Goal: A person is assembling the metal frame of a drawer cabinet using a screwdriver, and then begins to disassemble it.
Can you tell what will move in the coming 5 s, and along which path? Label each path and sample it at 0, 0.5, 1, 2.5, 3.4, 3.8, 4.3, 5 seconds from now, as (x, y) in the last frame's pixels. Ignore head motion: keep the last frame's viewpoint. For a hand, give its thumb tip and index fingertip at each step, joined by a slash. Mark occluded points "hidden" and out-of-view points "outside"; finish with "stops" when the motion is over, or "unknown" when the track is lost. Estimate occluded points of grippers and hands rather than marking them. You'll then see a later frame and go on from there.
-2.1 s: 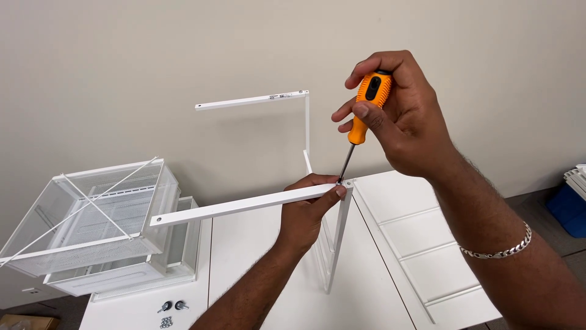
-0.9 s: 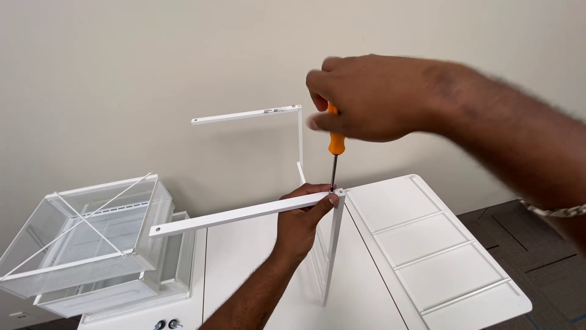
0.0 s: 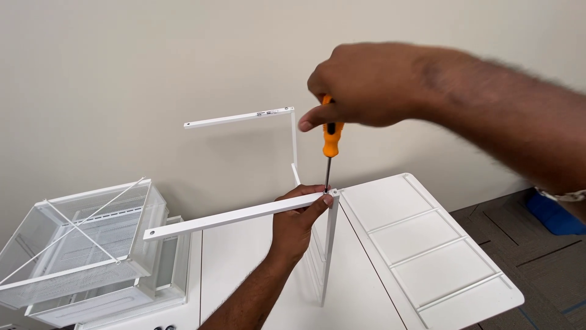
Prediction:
right hand: (308, 130)/(342, 118) (311, 133)/(321, 118) (310, 135)/(339, 114) (304, 132)/(346, 116) (302, 131)/(341, 117) (298, 132)/(342, 122) (307, 116)/(341, 103) (311, 124)/(350, 116)

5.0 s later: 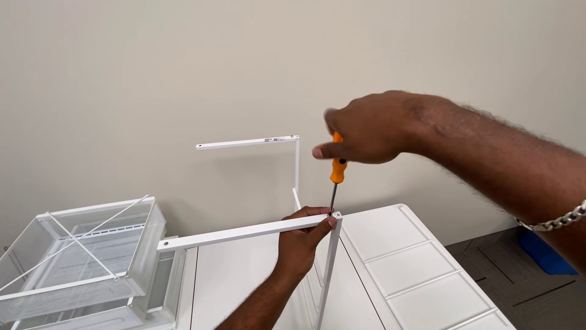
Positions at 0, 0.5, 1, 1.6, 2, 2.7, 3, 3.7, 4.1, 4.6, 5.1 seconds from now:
orange-handled screwdriver: (338, 169) (337, 168) (333, 168) (326, 167) (361, 117) (372, 237) (364, 234) (385, 233) (384, 172) (329, 129) (323, 136)
white side frame with two crossbars: (320, 258) (320, 258) (319, 259) (318, 258) (316, 256) (318, 239) (318, 224) (322, 225) (311, 210) (273, 188) (265, 188)
left hand: (335, 219)/(332, 212) (334, 218)/(332, 211) (335, 219)/(333, 211) (332, 221)/(328, 211) (333, 223)/(330, 213) (342, 219)/(338, 206) (344, 219)/(342, 205) (202, 151)/(201, 149) (184, 156)/(177, 151) (172, 198)/(158, 194) (183, 215)/(179, 212)
right hand: (321, 151)/(355, 147) (322, 158)/(353, 147) (320, 157)/(353, 148) (312, 152)/(338, 138) (358, 102)/(382, 109) (348, 233)/(356, 213) (351, 221)/(353, 202) (382, 215)/(374, 205) (381, 162)/(376, 151) (322, 119)/(323, 116) (316, 123)/(318, 121)

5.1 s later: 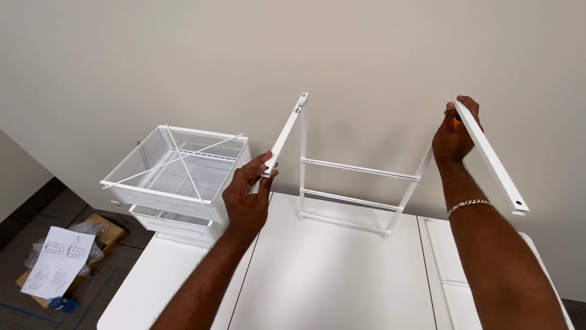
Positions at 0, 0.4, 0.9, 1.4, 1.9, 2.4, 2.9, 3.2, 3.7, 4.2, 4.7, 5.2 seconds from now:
orange-handled screwdriver: (456, 121) (459, 118) (453, 134) outside outside outside (451, 311) (435, 290) (479, 326) outside outside outside
white side frame with two crossbars: (359, 169) (361, 166) (364, 162) (372, 166) (366, 162) (367, 165) (370, 164) (366, 161) (371, 162) (363, 170) (360, 177) (355, 178)
white ladder-shaped side frame: (455, 282) (455, 282) (455, 282) (455, 282) (455, 282) (455, 282) (559, 318) (542, 307) (556, 318) outside outside outside
left hand: (266, 175)/(263, 172) (276, 176)/(270, 175) (280, 175)/(273, 177) (274, 166)/(260, 164) (257, 157)/(255, 153) (258, 159)/(247, 161) (259, 165)/(242, 168) (248, 164)/(235, 166) (262, 163)/(248, 164) (266, 166)/(259, 165) (271, 159)/(262, 161) (278, 157)/(273, 150)
right hand: (454, 100)/(457, 99) (456, 99)/(461, 95) (445, 127)/(472, 112) outside outside outside (434, 294)/(444, 293) (434, 289)/(438, 290) (445, 289)/(451, 296) (573, 308)/outside outside outside

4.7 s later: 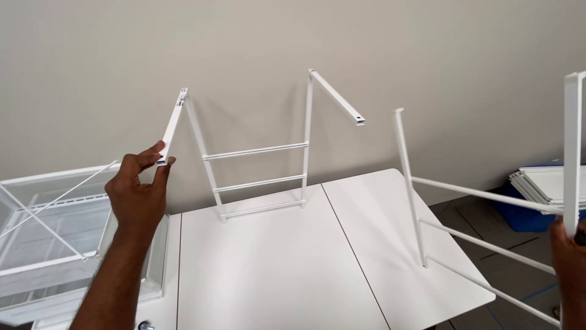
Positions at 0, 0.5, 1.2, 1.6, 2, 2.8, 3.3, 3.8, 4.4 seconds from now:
orange-handled screwdriver: (580, 237) (544, 270) (377, 234) (362, 238) (357, 242) (354, 238) (351, 232) (363, 217) (379, 162)
white ladder-shaped side frame: (490, 229) (433, 253) (297, 229) (289, 234) (287, 238) (284, 236) (283, 236) (280, 236) (277, 228)
left hand: (165, 160)/(155, 164) (172, 155)/(164, 149) (150, 157)/(166, 140) (158, 169)/(168, 149) (163, 170)/(169, 154) (172, 179)/(177, 168) (180, 193)/(180, 177) stops
right hand: (557, 219)/(564, 223) (517, 240)/(522, 248) (361, 221)/(366, 235) (348, 227)/(357, 244) (344, 231)/(346, 245) (343, 228)/(350, 243) (341, 224)/(352, 238) (350, 209)/(357, 207) (361, 149)/(368, 136)

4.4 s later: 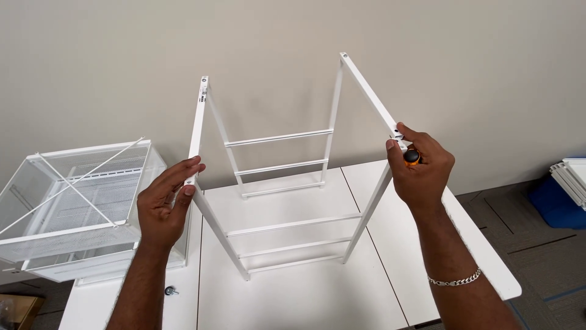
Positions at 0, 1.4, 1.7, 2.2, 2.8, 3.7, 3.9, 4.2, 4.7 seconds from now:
orange-handled screwdriver: (412, 158) (409, 141) (412, 142) (403, 156) (378, 130) (380, 173) (378, 198) (393, 212) (433, 226)
white side frame with two crossbars: (279, 138) (271, 142) (271, 141) (271, 141) (280, 142) (329, 159) (334, 173) (339, 172) (348, 178)
white ladder-shaped side frame: (293, 225) (293, 227) (293, 226) (292, 223) (295, 222) (250, 221) (242, 223) (249, 224) (259, 228)
left hand: (192, 184)/(196, 169) (190, 188)/(206, 162) (190, 184)/(203, 169) (196, 185)/(202, 163) (202, 199)/(186, 192) (182, 132)/(177, 125) (188, 124)/(184, 115) (198, 125)/(193, 114) (189, 137)/(170, 112)
right hand: (392, 141)/(402, 126) (396, 151)/(378, 124) (397, 153)/(383, 128) (405, 151)/(384, 124) (372, 80)/(358, 99) (370, 120)/(375, 129) (369, 142)/(374, 150) (386, 154)/(390, 161) (437, 177)/(445, 193)

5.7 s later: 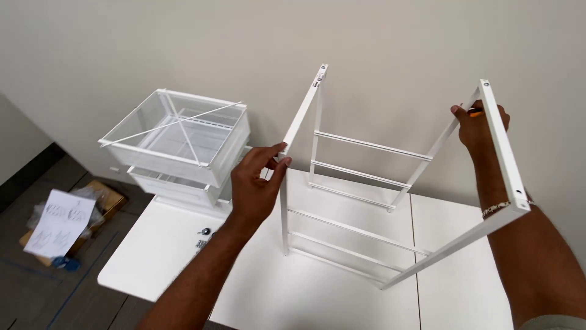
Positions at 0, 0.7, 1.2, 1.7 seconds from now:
orange-handled screwdriver: (475, 112) (458, 249) (346, 305) (317, 302)
left hand: (286, 159)/(283, 145) (204, 192)/(203, 185) (191, 248)/(198, 239) (208, 242)/(209, 242)
right hand: (454, 108)/(470, 111) (441, 245)/(452, 252) (335, 302)/(345, 308) (313, 309)/(313, 298)

